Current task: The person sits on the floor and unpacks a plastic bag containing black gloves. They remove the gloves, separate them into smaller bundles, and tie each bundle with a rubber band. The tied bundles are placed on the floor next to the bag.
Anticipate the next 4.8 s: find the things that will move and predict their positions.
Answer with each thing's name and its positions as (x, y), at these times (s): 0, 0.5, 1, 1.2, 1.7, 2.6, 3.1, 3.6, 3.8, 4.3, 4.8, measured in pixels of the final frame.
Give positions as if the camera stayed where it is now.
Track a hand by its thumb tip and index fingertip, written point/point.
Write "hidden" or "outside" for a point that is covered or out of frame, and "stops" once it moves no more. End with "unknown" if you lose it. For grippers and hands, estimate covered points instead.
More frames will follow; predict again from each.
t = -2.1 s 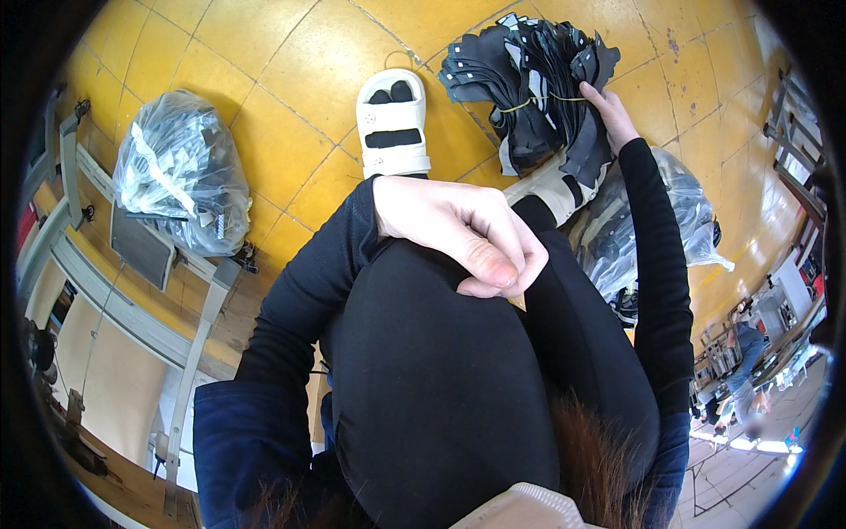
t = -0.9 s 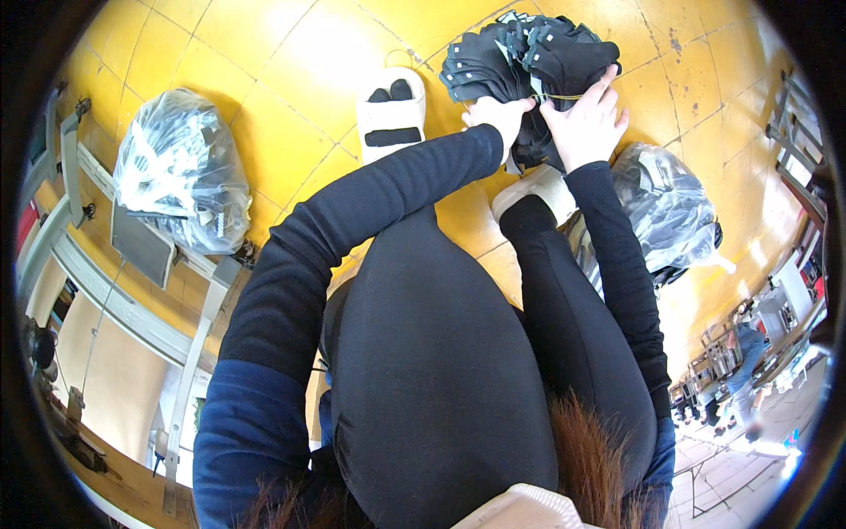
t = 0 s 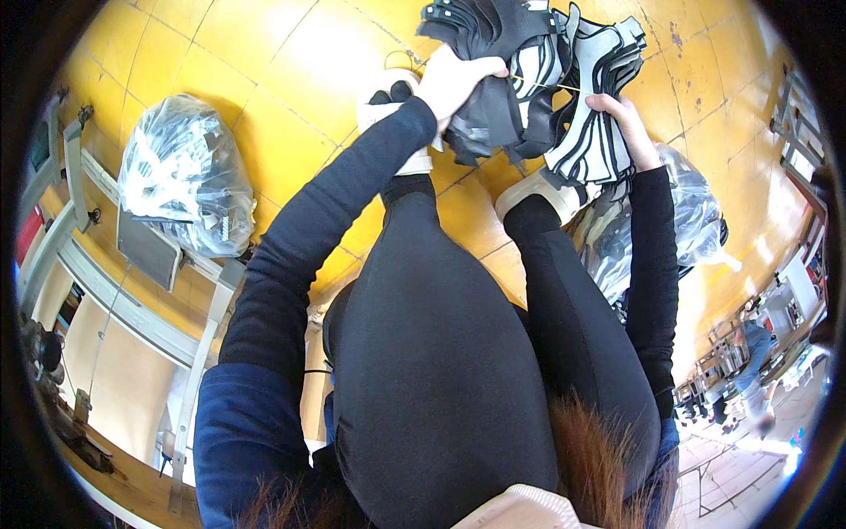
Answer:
black and grey fabric bundle with yellow rubber band: (494, 74) (481, 59) (477, 55) (478, 53) (477, 49) (479, 47) (478, 44) (469, 45) (434, 45) (269, 71) (261, 76)
black and grey fabric bundle with yellow rubber band: (592, 101) (547, 102) (547, 100) (550, 98) (553, 96) (552, 105) (557, 109) (570, 134) (588, 149) (619, 138) (487, 68)
left hand: (501, 71)/(488, 63) (480, 68)/(439, 30) (496, 86)/(504, 79) (492, 91)/(503, 77) (489, 100)/(506, 77) (511, 90)/(509, 84) (538, 87)/(506, 81) (514, 79)/(505, 63) (488, 46)/(470, 13) (255, 34)/(219, 55) (488, 104)/(486, 107)
right hand: (591, 99)/(589, 100) (530, 99)/(546, 79) (532, 104)/(576, 79) (513, 133)/(509, 123) (499, 128)/(505, 121) (574, 136)/(572, 135) (576, 115)/(567, 112) (573, 124)/(564, 125) (595, 145)/(580, 139) (632, 148)/(623, 131) (530, 139)/(566, 66)

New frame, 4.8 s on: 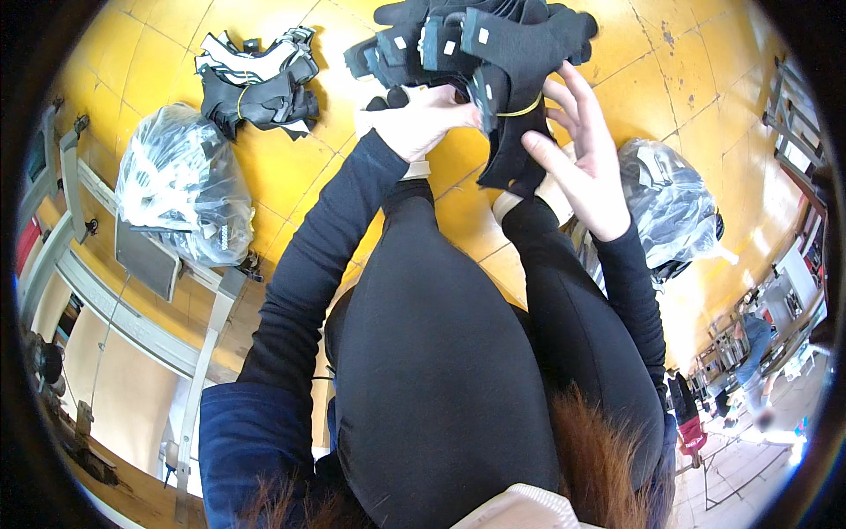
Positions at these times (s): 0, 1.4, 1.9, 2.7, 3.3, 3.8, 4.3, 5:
black and grey fabric bundle with yellow rubber band: (482, 73) (456, 94) (455, 97) (452, 99) (449, 91) (451, 94) stops
left hand: (484, 108)/(481, 111) (427, 114)/(434, 94) (427, 120)/(431, 100) (422, 113)/(418, 95) (381, 88)/(415, 74) (421, 112)/(421, 94) (425, 124)/(420, 102) (422, 121)/(418, 95)
right hand: (526, 141)/(560, 68) (529, 157)/(497, 140) (544, 159)/(493, 144) (565, 152)/(537, 126) (558, 147)/(534, 124) (558, 147)/(531, 124) (559, 146)/(531, 122) (525, 174)/(517, 141)

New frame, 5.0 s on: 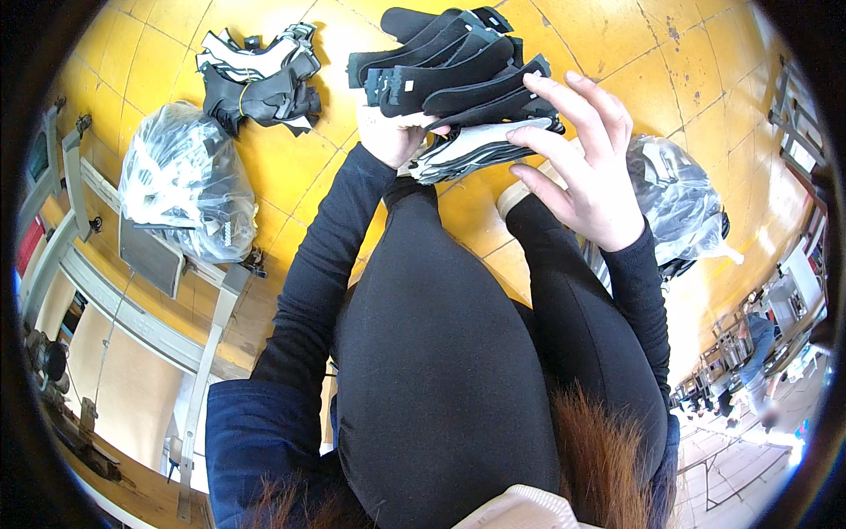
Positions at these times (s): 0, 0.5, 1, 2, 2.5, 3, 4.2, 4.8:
black and grey fabric bundle with yellow rubber band: (456, 93) (440, 81) (177, 147) (242, 96) stops
bundle of black and grey strap pieces with green band: hidden hidden (684, 317) (684, 317) (642, 317) (644, 316) (658, 395) (678, 358)
pale yellow tape strip: hidden hidden hidden (643, 266) (643, 266) (643, 266) (650, 303) (683, 332)
left hand: (425, 117)/(420, 90) (409, 110)/(412, 92) (170, 151)/(178, 123) (470, 486)/(471, 442) (496, 476)/(488, 449) (510, 482)/(506, 453) (505, 494)/(479, 459) (547, 509)/(594, 479)
right hand: (528, 170)/(519, 137) (548, 153)/(518, 124) (647, 205)/(664, 187) (627, 300)/(645, 332) (602, 275)/(599, 276) (603, 272)/(601, 284) (628, 347)/(630, 331) (685, 311)/(690, 274)

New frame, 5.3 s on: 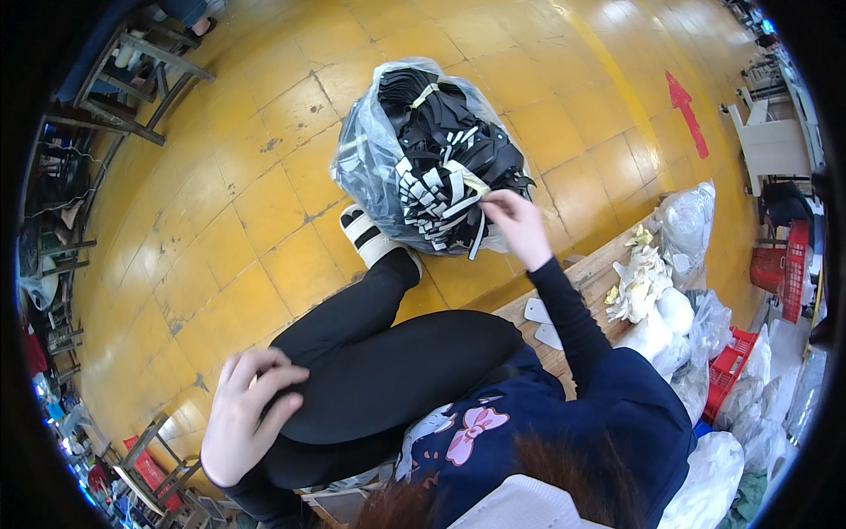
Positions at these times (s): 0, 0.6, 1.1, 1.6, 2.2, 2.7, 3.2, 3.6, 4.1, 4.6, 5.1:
bundle of black and grey strap pieces with green band: (447, 188) (455, 166) (458, 178) (452, 176) (283, 184) (305, 265) (296, 266) (299, 265) (301, 263) (301, 264) (296, 242)
pale yellow tape strip: (468, 188) (459, 181) (451, 176) (444, 171) (286, 177) (305, 265) (293, 266) (293, 267) (298, 264) (306, 269) (292, 263)
left hand: (300, 404)/(298, 376) (476, 178)/(461, 134) (458, 187)/(442, 138) (448, 185)/(432, 139) (269, 180)/(267, 144) (305, 263)/(283, 254) (301, 306)/(291, 308) (296, 280)/(291, 276) (300, 277)/(299, 272) (301, 280)/(297, 277) (301, 273)/(301, 271)
right hand: (486, 208)/(484, 200) (471, 209)/(470, 201) (506, 198)/(522, 179) (489, 184)/(496, 185) (497, 191)/(508, 176) (394, 190)/(386, 177) (338, 248)/(330, 245) (320, 266)/(316, 265) (333, 263)/(328, 262) (334, 257)/(330, 256) (311, 279)/(303, 264)

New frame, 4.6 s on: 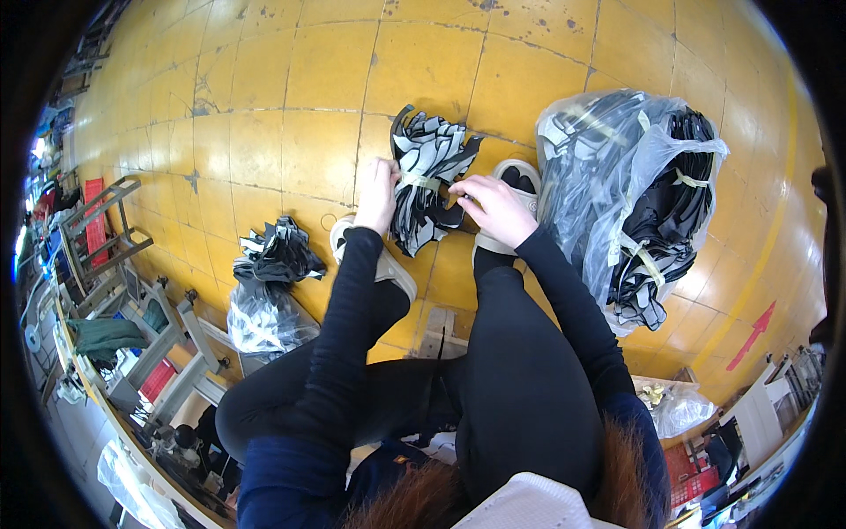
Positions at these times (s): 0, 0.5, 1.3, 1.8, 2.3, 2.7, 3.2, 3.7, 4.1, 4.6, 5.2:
bundle of black and grey strap pieces with green band: (423, 180) (456, 176) (462, 157) (421, 150) (423, 158) (430, 165) (434, 167) (426, 156) (419, 149) (437, 147) (410, 144)
pale yellow tape strip: (419, 181) (422, 187) (435, 207) (447, 192) (386, 162) (422, 145) (376, 150) (382, 166) (394, 165) (321, 174) (301, 199)
left hand: (395, 175)/(395, 170) (417, 196)/(420, 195) (448, 213)/(443, 180) (381, 190)/(392, 182) (352, 181)/(369, 168) (407, 159)/(420, 153) (353, 168)/(364, 158) (358, 177)/(370, 162) (354, 193)/(363, 175) (281, 198)/(291, 175) (248, 243)/(251, 209)
right hand: (463, 201)/(458, 192) (425, 214)/(429, 189) (433, 256)/(414, 243) (564, 164)/(546, 128) (433, 204)/(412, 187) (448, 173)/(448, 158) (468, 156)/(470, 152) (442, 195)/(441, 178) (420, 180)/(446, 169) (491, 155)/(501, 134) (429, 194)/(422, 173)

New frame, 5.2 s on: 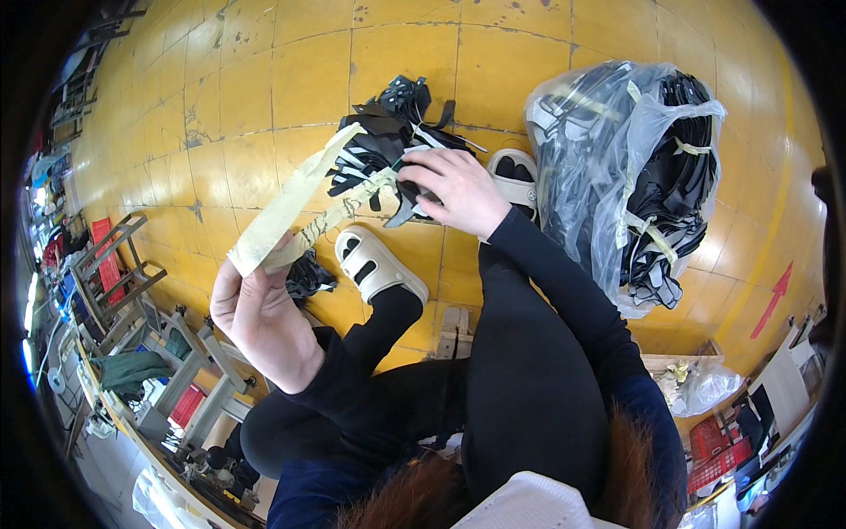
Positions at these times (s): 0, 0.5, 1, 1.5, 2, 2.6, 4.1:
bundle of black and grey strap pieces with green band: (397, 148) (409, 138) (412, 133) (407, 139) (407, 139) (407, 139) (397, 138)
pale yellow tape strip: (280, 227) (187, 276) (238, 335) (294, 253) (378, 225) (651, 220) hidden
left hand: (240, 274)/(239, 240) (175, 351)/(159, 324) (141, 442)/(156, 456) (241, 254)/(193, 185) (371, 204)/(358, 169) (429, 269)/(443, 206) (458, 152)/(455, 130)
right hand: (423, 196)/(412, 177) (454, 143)/(452, 125) (415, 167)/(384, 137) (374, 279)/(339, 239) (395, 230)/(383, 220) (651, 261)/(657, 246) (624, 403)/(628, 407)

